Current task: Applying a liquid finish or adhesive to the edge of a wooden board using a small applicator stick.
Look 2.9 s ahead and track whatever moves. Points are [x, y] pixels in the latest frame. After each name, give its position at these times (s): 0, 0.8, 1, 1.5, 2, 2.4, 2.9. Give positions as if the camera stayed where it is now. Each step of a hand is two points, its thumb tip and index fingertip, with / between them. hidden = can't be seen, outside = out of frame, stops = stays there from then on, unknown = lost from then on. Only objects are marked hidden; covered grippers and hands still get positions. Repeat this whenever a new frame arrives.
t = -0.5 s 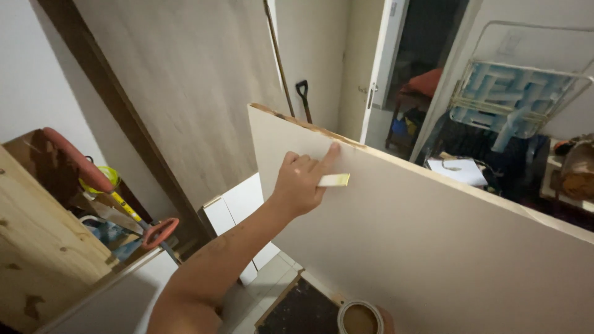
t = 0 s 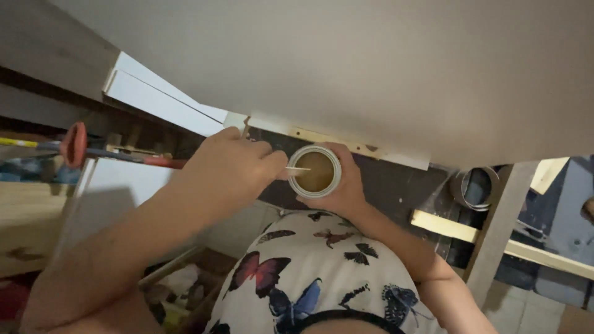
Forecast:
flat applicator stick: [294, 168] [332, 182] [320, 181] [291, 186] [297, 202] [352, 187] outside
small open can of amber adhesive: [314, 172] [346, 187] [342, 191] [317, 202] [329, 200] [353, 190] [345, 168]
left hand: [280, 170]/[267, 170] [335, 190]/[330, 178] [318, 192]/[321, 177] [289, 193]/[299, 186] [299, 218]/[306, 196] [353, 218]/[362, 172] [198, 28]/[201, 21]
right hand: [297, 194]/[321, 144] [327, 212]/[356, 158] [322, 215]/[352, 162] [294, 224]/[332, 178] [307, 226]/[341, 172] [336, 217]/[363, 163] [333, 193]/[350, 143]

